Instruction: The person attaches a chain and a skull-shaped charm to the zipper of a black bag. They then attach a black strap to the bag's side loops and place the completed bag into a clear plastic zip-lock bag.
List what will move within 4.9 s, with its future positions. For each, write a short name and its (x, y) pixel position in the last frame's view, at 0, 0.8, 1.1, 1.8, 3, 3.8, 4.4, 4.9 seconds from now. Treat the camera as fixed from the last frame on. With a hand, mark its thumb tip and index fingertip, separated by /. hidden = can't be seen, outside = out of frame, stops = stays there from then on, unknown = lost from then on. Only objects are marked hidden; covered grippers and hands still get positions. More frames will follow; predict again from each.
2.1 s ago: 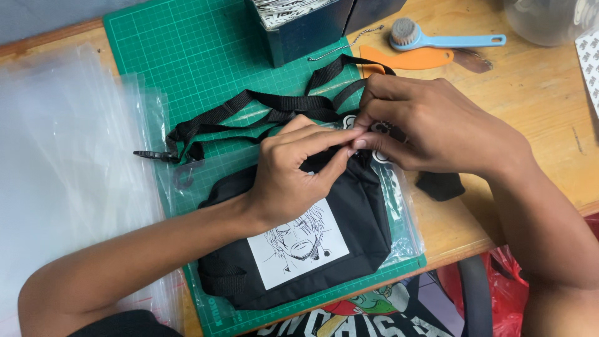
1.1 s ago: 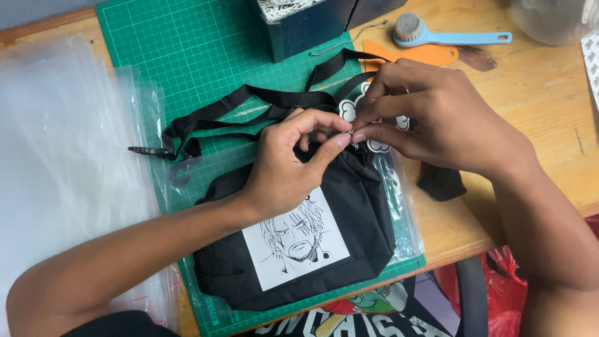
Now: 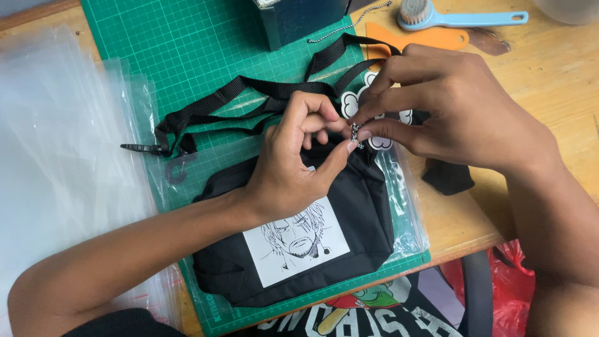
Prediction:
skull-shaped charm: (376, 112) (373, 112) (386, 120) (375, 104) (389, 143) (392, 145) (390, 145) (385, 148)
left hand: (353, 143)/(331, 122) (354, 141)/(321, 119) (354, 140)/(320, 120) (351, 141)/(312, 126) (352, 137)/(315, 143) (356, 135)/(366, 132) (358, 136)/(356, 135) (353, 134)/(346, 147)
right hand: (360, 136)/(359, 121) (366, 130)/(360, 123) (364, 131)/(359, 122) (365, 126)/(361, 123) (376, 137)/(364, 133) (375, 140)/(370, 131) (368, 138)/(366, 132) (361, 143)/(364, 136)

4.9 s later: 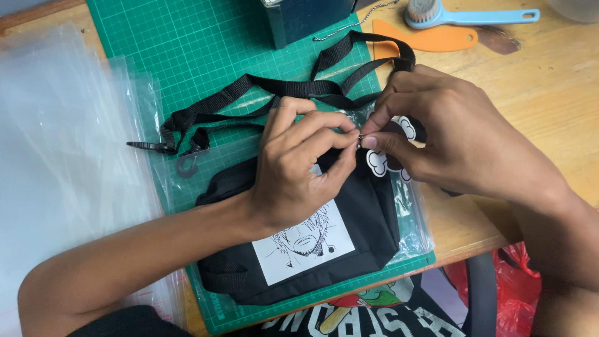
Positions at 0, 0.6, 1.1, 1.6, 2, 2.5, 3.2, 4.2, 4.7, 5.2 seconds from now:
black bag with white portrait print: (298, 223) (300, 222) (300, 220) (300, 221) (300, 222) (300, 222) (298, 227) (269, 266) (269, 266) (284, 249)
black shoulder strap with hooks: (279, 88) (279, 88) (279, 88) (279, 88) (279, 88) (279, 88) (279, 88) (279, 88) (279, 88) (216, 124)
skull-shaped charm: (390, 148) (389, 145) (393, 152) (414, 160) (409, 162) (415, 143) (425, 124) (415, 118) stops
small silver ball chain: (360, 139) (361, 135) (363, 136) (368, 143) (371, 144) (376, 142) (385, 144) (369, 170) (359, 187) hidden
left hand: (358, 134)/(350, 147) (351, 131)/(353, 136) (355, 134)/(353, 135) (365, 140)/(358, 134) (367, 139)/(370, 140) (350, 132)/(355, 145) (375, 167)/(373, 169) (375, 304)/(373, 292) outside (232, 235)/(194, 206)
right hand: (365, 142)/(369, 136) (372, 124)/(366, 125) (371, 133)/(375, 133) (372, 135)/(381, 152) (376, 142)/(375, 148) (398, 138)/(394, 130) (413, 129)/(417, 125) (180, 199)/(124, 197) (124, 210)/(80, 226) (187, 159)/(177, 132)

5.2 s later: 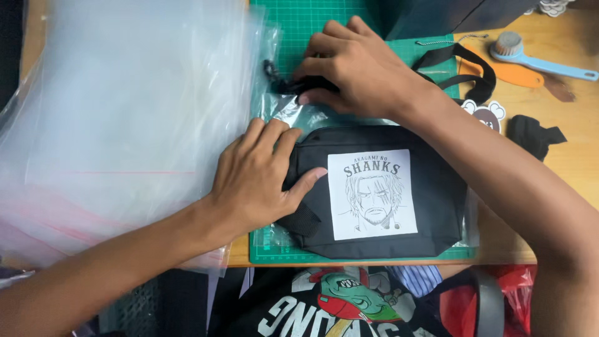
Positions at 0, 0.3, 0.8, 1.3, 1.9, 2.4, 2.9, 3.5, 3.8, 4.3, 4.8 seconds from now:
black bag with white portrait print: (373, 192) (377, 190) (361, 185) (338, 170) (356, 167) (362, 170) (358, 169) (348, 161) (347, 166) (345, 169) (352, 169)
black shoulder strap with hooks: (323, 84) (343, 70) (371, 65) (392, 69) (400, 66) (399, 68) (395, 65) (387, 66) (388, 75) (384, 81) (393, 75)
left hand: (323, 170)/(297, 136) (320, 180)/(304, 138) (289, 149)/(291, 138) (282, 145)/(292, 135) (271, 126)/(274, 110) (293, 145)/(286, 132) (291, 143)/(286, 135) (279, 140)/(247, 140) (287, 144)/(250, 140) (272, 133)/(251, 129) (293, 140)/(255, 113)
right hand: (298, 100)/(298, 75) (311, 79)/(325, 67) (351, 57)/(367, 43) (322, 112)/(305, 95) (302, 108)/(294, 81) (299, 124)/(296, 106) (297, 120)/(294, 108) (305, 133)/(301, 121) (299, 125)/(302, 111) (289, 141)/(296, 129) (300, 121)/(302, 110)

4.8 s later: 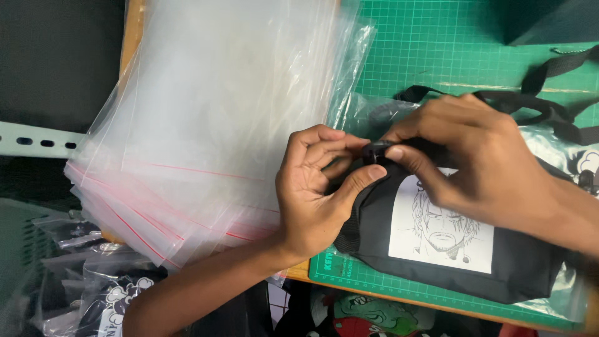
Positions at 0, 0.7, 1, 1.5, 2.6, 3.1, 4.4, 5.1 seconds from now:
black bag with white portrait print: (451, 225) (475, 224) (487, 228) (467, 221) (562, 231) (515, 217) (483, 209) (473, 212)
black shoulder strap with hooks: (515, 105) (562, 74) outside outside outside (549, 104) (489, 105) (497, 104)
left hand: (379, 174)/(340, 139) (375, 178)/(393, 150) (380, 176)/(393, 149) (444, 253)/(454, 225) outside outside outside/(584, 182) (591, 174)/(579, 181)
right hand: (390, 153)/(393, 140) (444, 92)/(413, 65) (463, 58)/(472, 36) outside outside outside outside outside

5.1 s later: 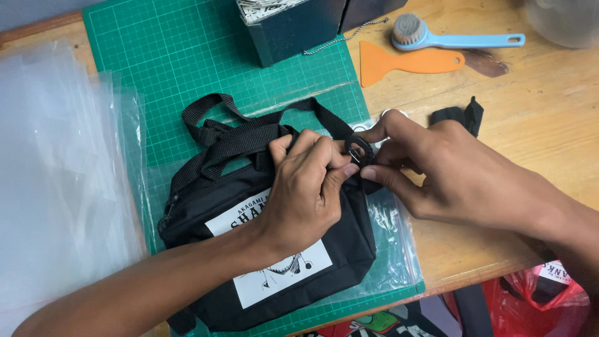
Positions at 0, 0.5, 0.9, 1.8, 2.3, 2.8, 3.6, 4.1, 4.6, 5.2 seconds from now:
black bag with white portrait print: (268, 242) (263, 241) (260, 244) (257, 239) (256, 239) (257, 239) (262, 238) (260, 238) (258, 242) (269, 233)
black shoulder strap with hooks: (248, 134) (246, 133) (243, 135) (249, 126) (244, 124) (242, 126) (246, 126) (244, 125) (246, 123) (260, 130)
left hand: (351, 163)/(341, 175) (352, 162)/(343, 171) (339, 162)/(348, 154) (344, 154)/(347, 156) (361, 160)/(353, 149) (362, 166)/(352, 149) (359, 162)/(357, 155) (367, 167)/(354, 145) (369, 172)/(352, 169) (281, 216)/(243, 171)
right hand: (373, 175)/(375, 150) (385, 162)/(391, 158) (383, 167)/(395, 163) (395, 164)/(398, 165) (385, 160)/(428, 157) (383, 150)/(387, 142) (402, 145)/(401, 158) (403, 157)/(399, 153) (418, 144)/(418, 138) (424, 72)/(438, 64)

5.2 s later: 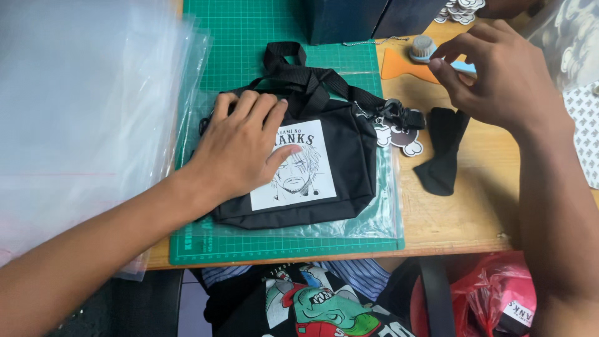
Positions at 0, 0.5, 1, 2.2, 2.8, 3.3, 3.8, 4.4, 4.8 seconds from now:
black bag with white portrait print: (288, 161) (289, 160) (326, 112) (300, 197) (269, 86) (263, 100) (262, 77) (257, 64) (285, 64)
black shoulder strap with hooks: (304, 80) (304, 80) (387, 69) (242, 120) (270, 129) (286, 91) (257, 108) (252, 71) (290, 73)
skull-shaped charm: (400, 133) (405, 95) (415, 24) (410, 182) hidden hidden hidden hidden hidden
small silver ball chain: (362, 112) hidden hidden (390, 207) (385, 176) (379, 140) hidden hidden hidden
left hand: (301, 149)/(284, 101) (294, 126)/(274, 116) (226, 90)/(225, 147) (263, 239)/(262, 267) (282, 143)/(273, 126) (244, 97)/(216, 104) (239, 93)/(246, 116) (246, 92)/(220, 66) (229, 78)/(250, 72)
right hand: (434, 65)/(444, 64) (341, 139)/(338, 93) (428, 129)/(437, 133) (243, 131)/(259, 116) (272, 84)/(263, 65) (325, 117)/(302, 95) (300, 95)/(282, 75) (297, 100)/(299, 95) (295, 60)/(287, 57)

